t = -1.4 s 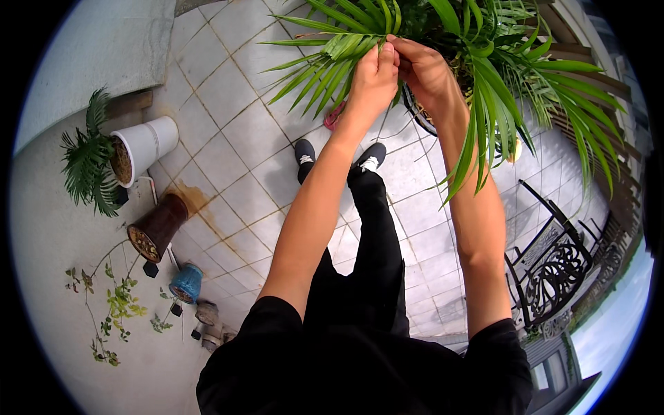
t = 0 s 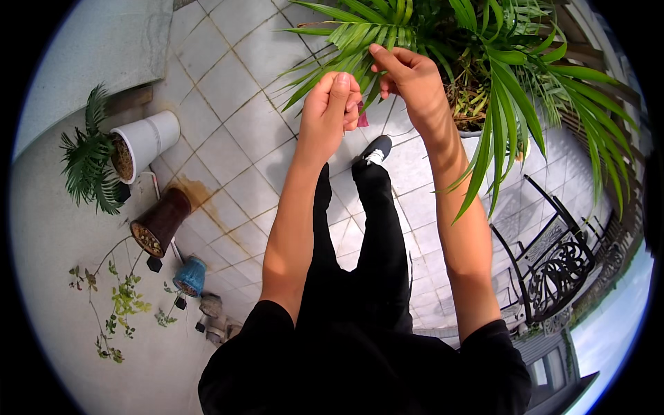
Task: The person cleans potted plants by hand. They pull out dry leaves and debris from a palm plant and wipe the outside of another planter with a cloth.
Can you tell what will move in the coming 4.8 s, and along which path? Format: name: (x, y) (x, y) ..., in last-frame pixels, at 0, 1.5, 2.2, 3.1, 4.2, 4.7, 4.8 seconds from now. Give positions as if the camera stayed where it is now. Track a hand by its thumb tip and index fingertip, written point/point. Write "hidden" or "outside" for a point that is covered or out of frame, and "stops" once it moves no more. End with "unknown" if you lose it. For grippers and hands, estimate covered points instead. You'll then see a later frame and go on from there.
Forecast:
left hand: (344, 76)/(357, 89) (391, 21)/(399, 22) (432, 7)/(431, 25) (432, 13)/(434, 22) (388, 49)/(395, 65) (445, 137)/(440, 147) (447, 128)/(449, 136)
right hand: (374, 52)/(377, 70) (439, 9)/(429, 13) (454, 9)/(447, 14) (429, 4)/(433, 15) (441, 7)/(427, 7) (467, 103)/(455, 86) (470, 132)/(456, 116)

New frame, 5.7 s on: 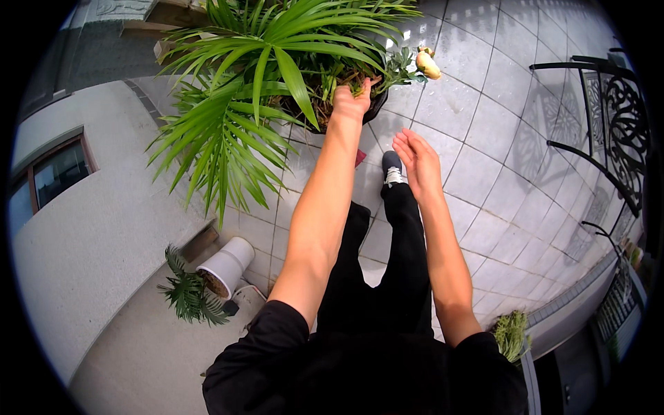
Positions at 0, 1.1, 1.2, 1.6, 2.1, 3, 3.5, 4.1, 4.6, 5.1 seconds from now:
left hand: (343, 79)/(351, 70) (381, 110)/(375, 96) (372, 103)/(371, 95) (333, 140)/(343, 136) (165, 165)/(172, 153) (234, 129)/(241, 113) (280, 40)/(289, 37) (304, 28)/(309, 28) (263, 18)/(273, 12) (259, 1)/(264, 21)
right hand: (413, 138)/(403, 131) (360, 119)/(361, 111) (361, 119)/(360, 107) (398, 114)/(394, 108) outside (263, 122)/(270, 106) (210, 45)/(232, 32) (245, 32)/(266, 22) outside outside

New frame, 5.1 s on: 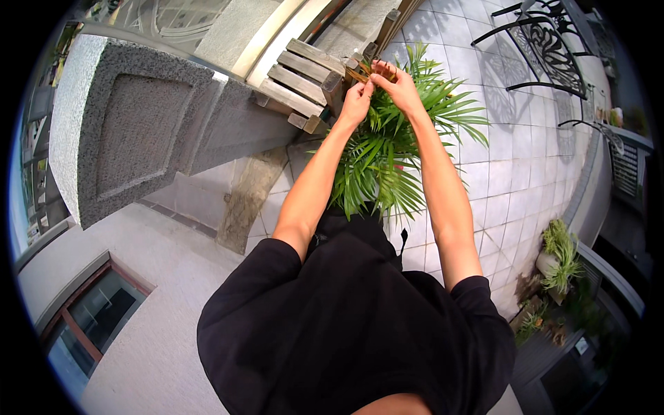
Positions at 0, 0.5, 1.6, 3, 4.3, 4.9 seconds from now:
palm frond with dry brown tips: (364, 71) (372, 51) (387, 55) (385, 58) (415, 85) (413, 101)
left hand: (371, 81)/(371, 94) (374, 61)/(383, 61) (379, 54)/(389, 56) (365, 79)/(368, 74) (381, 96)/(372, 93) (373, 103)/(370, 94)
right hand: (374, 76)/(374, 64) (409, 64)/(415, 58) (369, 122)/(366, 109) (382, 76)/(377, 70) (382, 101)/(379, 97) (379, 107)/(376, 112)

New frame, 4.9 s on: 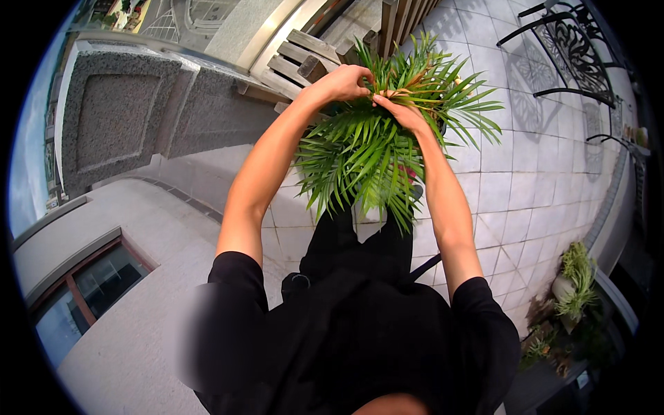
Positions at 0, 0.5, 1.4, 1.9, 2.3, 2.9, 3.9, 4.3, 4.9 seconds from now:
palm frond with dry brown tips: (407, 87) (410, 90) (400, 96) (410, 92) (416, 95) (411, 94) (385, 88) (405, 94) (386, 99)
left hand: (368, 92)/(367, 83) (358, 105)/(351, 86) (353, 83)/(359, 91) (371, 97)/(374, 84) (366, 95)/(357, 93) (338, 71)/(344, 77) (352, 90)/(352, 92) (351, 109)/(354, 114) (369, 110)/(370, 128)
right hand: (376, 97)/(375, 104) (376, 96)/(370, 90) (361, 101)/(363, 95) (373, 103)/(370, 106) (376, 102)/(377, 108) (374, 98)/(369, 92) (358, 98)/(355, 101) (372, 102)/(370, 107) (371, 119)/(372, 120)

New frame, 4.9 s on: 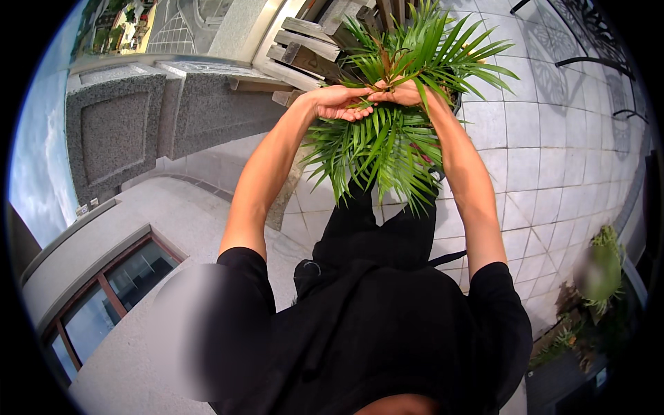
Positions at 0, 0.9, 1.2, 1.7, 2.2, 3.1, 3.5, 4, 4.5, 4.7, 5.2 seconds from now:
palm frond with dry brown tips: (386, 75) (375, 95) (385, 91) (394, 86) (392, 93) (382, 85) (381, 94) (391, 76) (408, 68) (410, 66) (414, 62)
left hand: (368, 89)/(372, 107) (373, 103)/(372, 112) (366, 101)/(364, 109) (374, 96)/(373, 105) (362, 84)/(362, 95) (339, 72)/(337, 87) (351, 100)/(341, 111) (350, 84)/(350, 96) (314, 91)/(323, 92) (311, 86)/(317, 98) (340, 74)/(349, 77)
right hand: (372, 97)/(375, 98) (376, 98)/(371, 106) (373, 102)/(366, 104) (379, 98)/(376, 98) (371, 87)/(371, 87) (364, 80)/(357, 81) (362, 99)/(361, 96) (359, 88)/(360, 84) (368, 79)/(363, 75) (373, 76)/(367, 69) (378, 70)/(376, 65)

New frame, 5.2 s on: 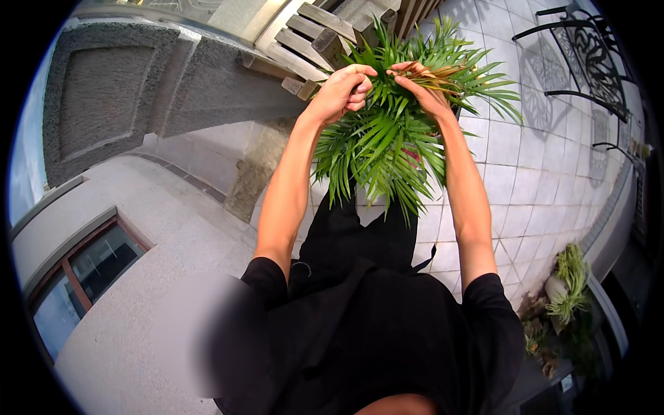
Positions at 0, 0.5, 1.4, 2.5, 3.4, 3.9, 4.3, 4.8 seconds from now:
palm frond with dry brown tips: (436, 77) (428, 74) (430, 60) (443, 60) (428, 58) (436, 70) (432, 73) (426, 76)
left hand: (366, 73)/(374, 78) (388, 56)/(383, 73) (389, 60)/(382, 73) (397, 70)/(393, 75) (389, 62)/(374, 66) (385, 62)/(386, 74) (374, 70)/(380, 82) (376, 73)/(381, 86)
right hand: (400, 77)/(396, 71) (397, 75)/(393, 67) (401, 61)/(396, 57) (407, 64)/(403, 65) (392, 72)/(387, 67) (392, 72)/(388, 74) (385, 78)/(381, 84) (387, 84)/(385, 86)

